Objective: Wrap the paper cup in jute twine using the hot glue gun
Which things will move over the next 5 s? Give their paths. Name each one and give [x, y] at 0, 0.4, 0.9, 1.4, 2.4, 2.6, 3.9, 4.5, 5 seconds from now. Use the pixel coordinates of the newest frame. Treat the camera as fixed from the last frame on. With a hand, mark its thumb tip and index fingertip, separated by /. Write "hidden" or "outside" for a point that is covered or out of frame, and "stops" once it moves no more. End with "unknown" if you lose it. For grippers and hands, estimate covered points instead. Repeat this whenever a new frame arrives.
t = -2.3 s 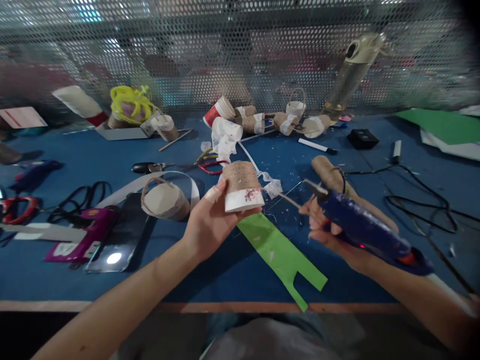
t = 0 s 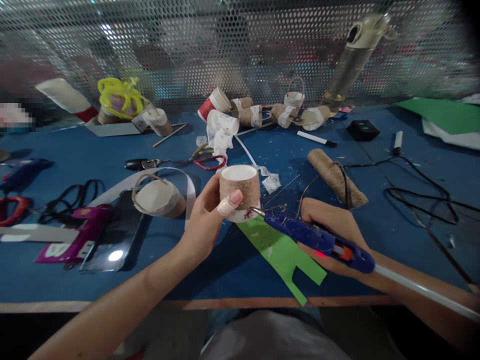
twine-wrapped paper cup: [241, 193] [238, 192] [240, 195] [238, 194] [238, 193] [237, 192] [255, 203] [259, 206] [263, 209]
blue hot glue gun: [317, 239] [316, 232] [314, 238] [315, 236] [315, 233] [318, 222] [332, 198] [319, 195] [318, 196]
left hand: [238, 190]/[240, 174] [229, 183]/[236, 173] [238, 188]/[243, 174] [231, 184]/[235, 168] [225, 181]/[233, 176] [224, 179]/[233, 173] [254, 197]/[249, 182] [256, 202]/[253, 187] [260, 210]/[257, 190]
right hand: [297, 232]/[317, 237] [300, 228]/[321, 233] [297, 234]/[319, 236] [297, 235]/[316, 237] [295, 232]/[318, 235] [298, 225]/[316, 231] [288, 214]/[301, 217] [287, 210]/[300, 210] [286, 209]/[297, 215]

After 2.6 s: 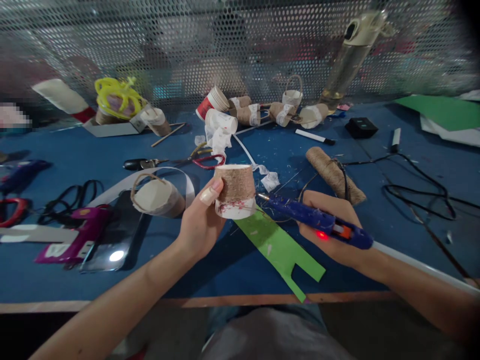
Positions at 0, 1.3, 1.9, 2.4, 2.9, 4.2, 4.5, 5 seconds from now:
twine-wrapped paper cup: [235, 191] [254, 201] [257, 204] [261, 207] [262, 206] [237, 191] stops
blue hot glue gun: [317, 219] [329, 195] [317, 192] [316, 194] [316, 196] [318, 228] [315, 239] [314, 240]
left hand: [222, 178]/[231, 172] [252, 195]/[248, 181] [254, 200]/[252, 185] [258, 208]/[255, 189] [258, 204]/[261, 189] [223, 183]/[236, 170] [226, 184]/[234, 169] [232, 188]/[234, 170]
right hand: [297, 223]/[314, 228] [286, 212]/[299, 215] [286, 208]/[299, 208] [285, 207]/[295, 213] [281, 207]/[295, 208] [288, 231]/[302, 230] [289, 238]/[302, 239] [296, 231]/[312, 236]

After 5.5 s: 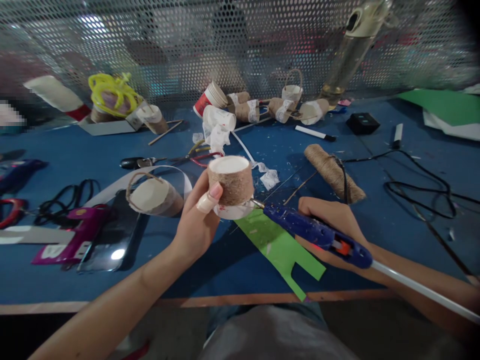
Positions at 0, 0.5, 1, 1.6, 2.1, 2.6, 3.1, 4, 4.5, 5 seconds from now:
twine-wrapped paper cup: [231, 186] [235, 188] [232, 188] [247, 197] [252, 199] [254, 202] [255, 203] [259, 207] [259, 206] [245, 199]
blue hot glue gun: [313, 232] [314, 235] [313, 229] [320, 206] [318, 212] [325, 211] [321, 206] [315, 200] [315, 200] [319, 209]
left hand: [220, 181]/[231, 168] [219, 180]/[233, 171] [220, 176]/[233, 168] [241, 189]/[247, 178] [249, 193]/[250, 182] [250, 194]/[252, 184] [250, 195]/[252, 186] [255, 204]/[256, 187] [260, 208]/[262, 186] [242, 190]/[251, 181]
right hand: [300, 231]/[317, 231] [297, 232]/[316, 232] [296, 230]/[316, 231] [281, 224]/[287, 205] [278, 221]/[289, 219] [283, 216]/[297, 216] [282, 215]/[290, 212] [279, 217]/[293, 214] [278, 217]/[292, 210] [283, 217]/[293, 210]

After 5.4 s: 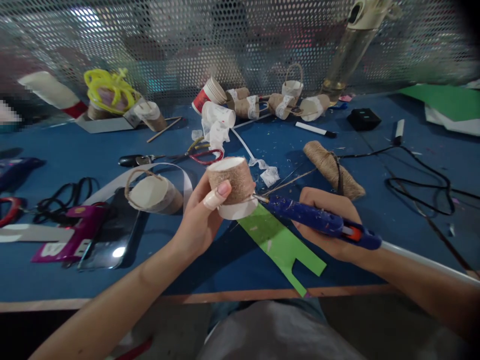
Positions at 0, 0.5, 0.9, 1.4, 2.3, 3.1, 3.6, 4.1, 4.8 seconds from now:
twine-wrapped paper cup: [233, 187] [234, 188] [232, 187] [231, 187] [244, 195] [247, 199] [254, 203] [260, 207] [246, 193]
blue hot glue gun: [321, 221] [314, 232] [316, 225] [316, 220] [327, 202] [327, 189] [317, 187] [314, 197] [315, 186]
left hand: [229, 181]/[236, 172] [236, 188]/[234, 165] [230, 181]/[233, 166] [221, 177]/[229, 165] [237, 183]/[248, 178] [242, 188]/[251, 178] [246, 190]/[257, 182] [254, 202]/[263, 185] [239, 183]/[247, 174]
right hand: [295, 223]/[311, 229] [293, 232]/[315, 232] [296, 225]/[318, 229] [295, 220]/[317, 226] [286, 214]/[293, 208] [284, 205]/[294, 206] [284, 205]/[292, 207] [283, 214]/[294, 206] [290, 195]/[294, 190]

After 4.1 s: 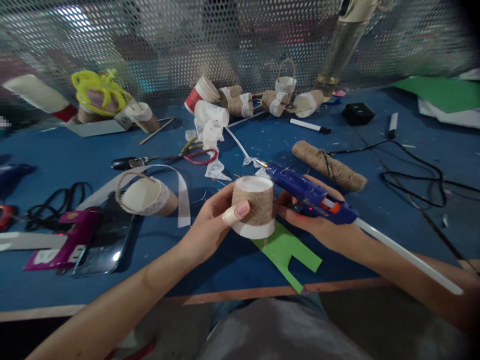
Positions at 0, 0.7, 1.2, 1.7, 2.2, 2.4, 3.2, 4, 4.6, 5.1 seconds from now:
twine-wrapped paper cup: [253, 206] [240, 192] [234, 188] [226, 185] [227, 186] stops
blue hot glue gun: [307, 194] [309, 183] [387, 184] [343, 205] [312, 220] [312, 225] [310, 226] [310, 226] [312, 219] [309, 223]
spool of jute twine: [329, 166] [329, 166] [313, 156] [313, 158] stops
left hand: [247, 202]/[256, 184] [232, 183]/[241, 173] [217, 176]/[237, 170] [214, 176]/[228, 164] [219, 181]/[230, 163] [220, 181]/[229, 162] [222, 183]/[229, 167] [218, 176]/[232, 166] [212, 170]/[229, 166] [217, 175]/[231, 166]
right hand: [278, 212]/[289, 204] [284, 192]/[288, 187] [310, 190]/[334, 193] unknown

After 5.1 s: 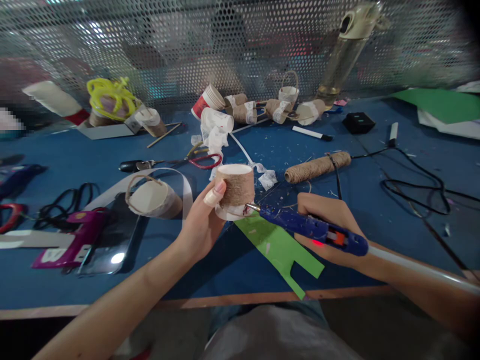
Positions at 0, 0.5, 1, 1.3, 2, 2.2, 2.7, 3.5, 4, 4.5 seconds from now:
twine-wrapped paper cup: [235, 191] [231, 191] [232, 191] [233, 190] [244, 194] [244, 194] [243, 196] [249, 202] [253, 206] [256, 206]
blue hot glue gun: [311, 228] [312, 223] [314, 224] [317, 207] [315, 211] [314, 211] [330, 206] [314, 191] [308, 191] [307, 192]
left hand: [223, 179]/[236, 171] [218, 174]/[233, 169] [218, 173]/[232, 173] [218, 174]/[232, 172] [237, 183]/[247, 178] [238, 184]/[247, 178] [246, 191]/[240, 183] [244, 193]/[244, 192] [243, 195]/[249, 193] [248, 198]/[255, 191]
right hand: [292, 232]/[316, 230] [294, 225]/[317, 227] [293, 226]/[317, 227] [297, 212]/[313, 218] [278, 237]/[281, 213] [278, 234]/[283, 217] [283, 220]/[297, 214] [277, 214]/[291, 207] stops

